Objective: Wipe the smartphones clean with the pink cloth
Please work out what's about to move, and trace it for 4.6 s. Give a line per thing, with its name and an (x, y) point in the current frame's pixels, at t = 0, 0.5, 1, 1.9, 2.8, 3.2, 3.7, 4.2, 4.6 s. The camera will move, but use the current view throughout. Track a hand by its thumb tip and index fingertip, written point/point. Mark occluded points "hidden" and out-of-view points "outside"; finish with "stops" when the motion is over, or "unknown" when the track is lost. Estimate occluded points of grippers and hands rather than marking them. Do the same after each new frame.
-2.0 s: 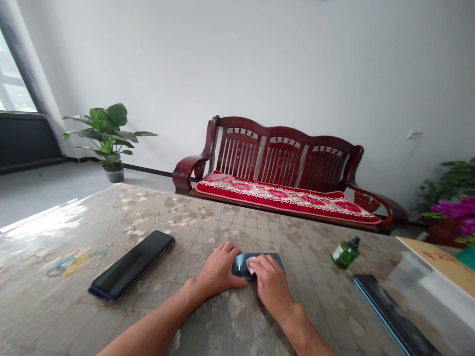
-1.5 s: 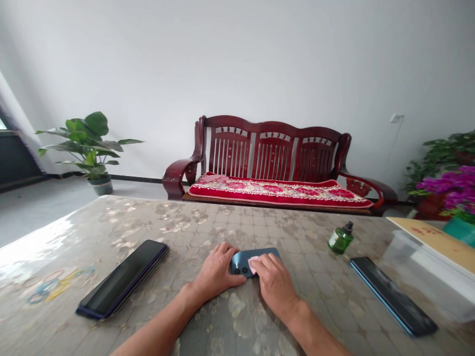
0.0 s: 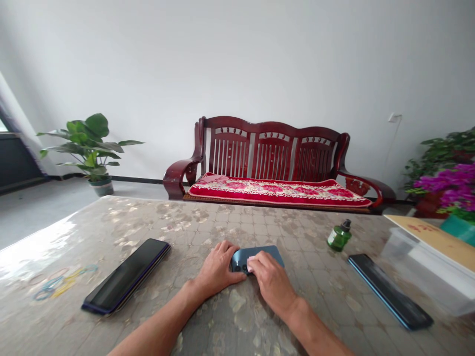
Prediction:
small pink cloth: (251, 264) (255, 262) (269, 245) (273, 254) (256, 267) (271, 256) (267, 253) (265, 250) (260, 253)
right hand: (255, 268)/(248, 271) (260, 266)/(254, 269) (274, 249)/(267, 251) (280, 256)/(272, 261) (262, 270)/(253, 276) (274, 258)/(265, 260) (273, 255)/(264, 258) (271, 254)/(262, 255) (264, 257)/(257, 255)

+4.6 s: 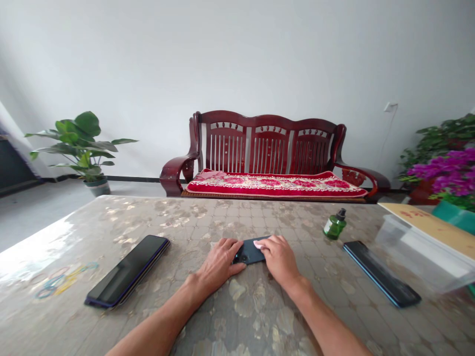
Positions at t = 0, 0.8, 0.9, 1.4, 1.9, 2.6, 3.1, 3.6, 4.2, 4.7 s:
small pink cloth: (258, 244) (273, 229) (271, 231) (244, 246) (249, 245) (247, 244) (247, 244) (256, 240) (262, 237) (278, 231)
left hand: (243, 265)/(246, 246) (241, 254)/(236, 256) (241, 254)/(236, 256) (242, 252)/(236, 258) (243, 253)/(237, 257) (241, 251)/(237, 255) (240, 251)/(236, 255) (239, 250)/(235, 255) (238, 249)/(236, 254) (241, 249)/(244, 247)
right hand: (263, 248)/(255, 247) (277, 231)/(273, 227) (277, 234)/(269, 229) (248, 252)/(241, 247) (254, 250)/(245, 244) (253, 249)/(243, 243) (252, 249)/(243, 244) (263, 243)/(253, 239) (269, 241)/(260, 235) (283, 233)/(276, 228)

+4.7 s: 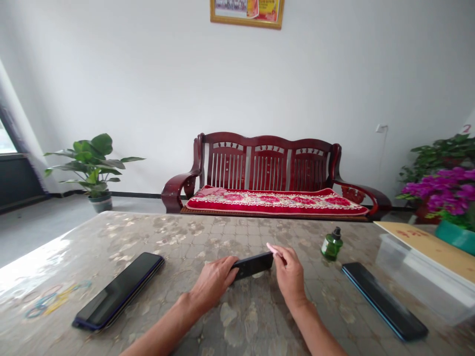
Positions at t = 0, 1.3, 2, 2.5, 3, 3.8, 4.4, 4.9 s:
small pink cloth: (272, 249) (264, 242) (241, 254) (247, 249) (262, 242) (263, 241) (260, 249) (263, 252)
left hand: (235, 268)/(238, 267) (255, 251)/(253, 255) (240, 259)/(241, 260) (239, 257)/(240, 258) (241, 252)/(240, 255) (243, 250)/(245, 254) (251, 258)/(252, 260) (255, 260)/(256, 262)
right hand: (277, 252)/(271, 247) (272, 250)/(263, 238) (248, 261)/(238, 248) (254, 258)/(243, 245) (263, 244)/(258, 240) (271, 245)/(264, 239) (268, 252)/(256, 241) (268, 251)/(264, 255)

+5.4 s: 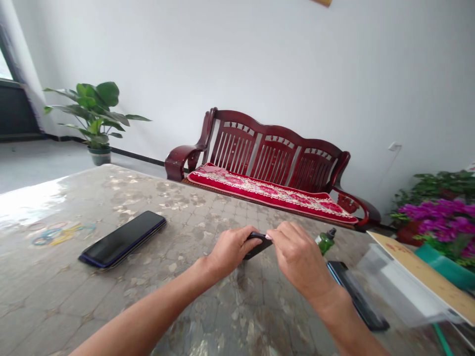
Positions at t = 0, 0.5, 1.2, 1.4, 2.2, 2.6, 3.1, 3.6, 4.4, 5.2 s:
teal-backed smartphone: (255, 246) (256, 247) (254, 245) (254, 244) (252, 243) (247, 242) (243, 242) (252, 238) (236, 248) (238, 247)
small pink cloth: (269, 236) (269, 237) (273, 226) (272, 225) (264, 221) (268, 226) (257, 243) (264, 234) (259, 239) (245, 239)
left hand: (257, 240)/(256, 243) (259, 242)/(257, 246) (260, 239)/(255, 244) (260, 238)/(254, 244) (256, 235)/(255, 236) (249, 230)/(247, 232) (248, 229)/(243, 228) (247, 231)/(246, 234) (225, 248)/(227, 249) (226, 246)/(226, 247)
right hand: (277, 238)/(269, 240) (278, 241)/(271, 244) (275, 237)/(264, 231) (273, 236)/(263, 230) (271, 226)/(263, 220) (272, 228)/(269, 223) (253, 243)/(251, 241) (268, 236)/(264, 234) (263, 243)/(255, 239) (248, 247)/(239, 241)

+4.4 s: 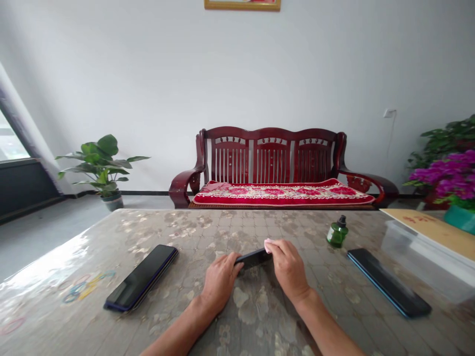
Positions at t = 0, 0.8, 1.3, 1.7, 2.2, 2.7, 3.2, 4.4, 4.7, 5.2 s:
teal-backed smartphone: (249, 260) (250, 259) (251, 260) (250, 260) (251, 257) (250, 259) (254, 270) (266, 280) stops
small pink cloth: (268, 245) (254, 250) (253, 251) (261, 245) (274, 237) (278, 244) (269, 244) (259, 255) (262, 269) (261, 260)
left hand: (239, 263)/(240, 263) (238, 260)/(239, 261) (239, 263)/(242, 258) (239, 261)/(242, 256) (238, 260)/(240, 255) (236, 259)/(239, 254) (244, 277)/(246, 260) (265, 314)/(267, 291) (265, 316)/(269, 301) (264, 314)/(272, 296)
right hand: (272, 249)/(264, 247) (258, 257)/(249, 253) (258, 257)/(248, 253) (265, 251)/(256, 247) (280, 240)/(273, 235) (277, 243)/(273, 241) (271, 244)/(268, 241) (266, 255)/(257, 257) (269, 275)/(257, 275) (267, 263)/(259, 267)

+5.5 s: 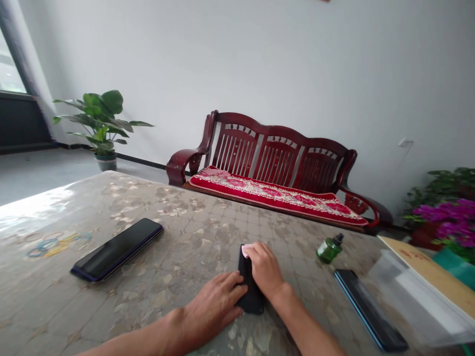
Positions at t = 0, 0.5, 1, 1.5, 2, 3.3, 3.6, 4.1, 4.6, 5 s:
small pink cloth: (246, 250) (248, 254) (252, 259) (254, 261) (256, 258) (247, 251) (245, 256) (244, 252) (245, 248) (255, 251)
left hand: (240, 311)/(251, 294) (238, 307)/(249, 294) (239, 309)/(249, 297) (239, 310)/(247, 298) (240, 310)/(248, 297) (239, 312)/(246, 301) stops
right hand: (252, 256)/(242, 255) (254, 258)/(244, 260) (259, 263)/(247, 263) (261, 265)/(250, 265) (263, 262)/(252, 263) (254, 255)/(244, 257) (253, 259)/(243, 263) (252, 255)/(242, 259) (253, 250)/(244, 254) (263, 252)/(252, 248)

